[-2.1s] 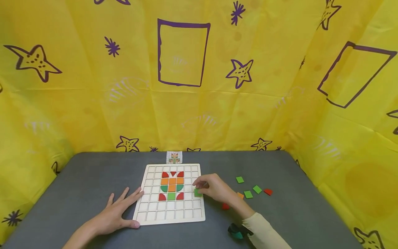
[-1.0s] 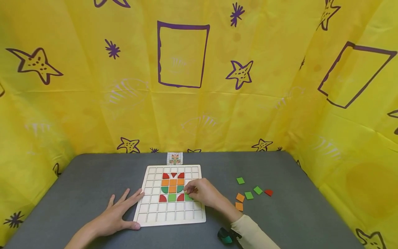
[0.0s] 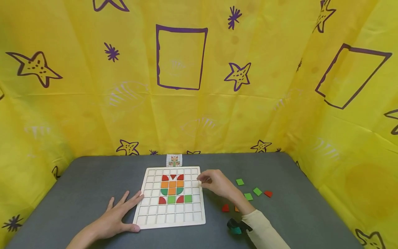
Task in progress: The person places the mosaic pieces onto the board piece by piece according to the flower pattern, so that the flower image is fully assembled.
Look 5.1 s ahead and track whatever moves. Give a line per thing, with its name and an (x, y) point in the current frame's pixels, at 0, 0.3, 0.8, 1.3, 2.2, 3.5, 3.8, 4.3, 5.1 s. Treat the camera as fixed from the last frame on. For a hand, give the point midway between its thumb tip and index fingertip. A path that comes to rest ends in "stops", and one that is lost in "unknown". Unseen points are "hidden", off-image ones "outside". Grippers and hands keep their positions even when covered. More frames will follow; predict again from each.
green square tile: (239, 182) (239, 182) (239, 182) (239, 182) (233, 182) (194, 184) (184, 185) (168, 191) (153, 198)
right hand: (197, 185) (213, 180) (231, 179) (236, 183) (230, 179) (190, 182) (180, 184) (163, 191) (148, 197)

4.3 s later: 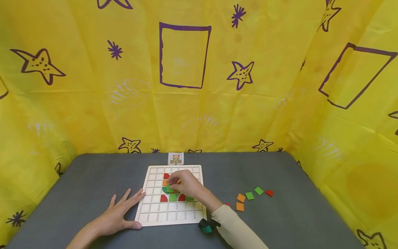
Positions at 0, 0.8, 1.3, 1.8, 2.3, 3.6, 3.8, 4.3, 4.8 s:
green square tile: (170, 190) (155, 196) stops
right hand: (165, 189) (150, 195) (150, 198) (150, 198) (163, 188) (238, 183) (248, 184) (255, 192) (254, 192)

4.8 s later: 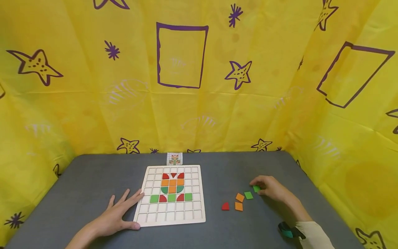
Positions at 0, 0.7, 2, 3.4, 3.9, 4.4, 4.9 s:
green square tile: (256, 189) (249, 184) (221, 186) (187, 192) (175, 198) (171, 202) (170, 206)
right hand: (253, 191) (247, 183) (219, 185) (183, 191) (171, 198) (166, 203) (165, 206)

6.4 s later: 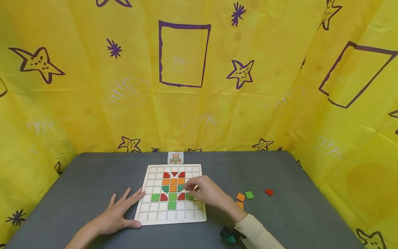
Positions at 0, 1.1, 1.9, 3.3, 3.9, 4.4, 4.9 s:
orange square tile: (241, 197) (241, 197) (242, 196) (205, 200) (187, 203) (181, 203) (181, 205)
right hand: (183, 194) (235, 188) (237, 199) (203, 199) (183, 202) (177, 203) (176, 205)

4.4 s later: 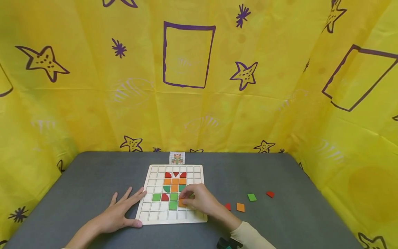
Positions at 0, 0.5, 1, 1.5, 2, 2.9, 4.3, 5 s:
orange square tile: (241, 207) (241, 207) (241, 207) (241, 207) (241, 207) (241, 207) (237, 206) (218, 198)
right hand: (178, 203) (178, 205) (177, 205) (178, 206) (186, 201) (226, 200) (234, 205) (214, 197)

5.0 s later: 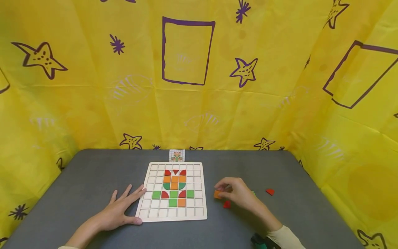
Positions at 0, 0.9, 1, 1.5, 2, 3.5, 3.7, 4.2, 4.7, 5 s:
orange square tile: (218, 195) (187, 197) (184, 198) (171, 200) (164, 201) stops
right hand: (214, 194) (184, 197) (180, 198) (166, 200) (159, 201) (160, 202) (164, 200) (192, 193) (229, 187) (252, 186)

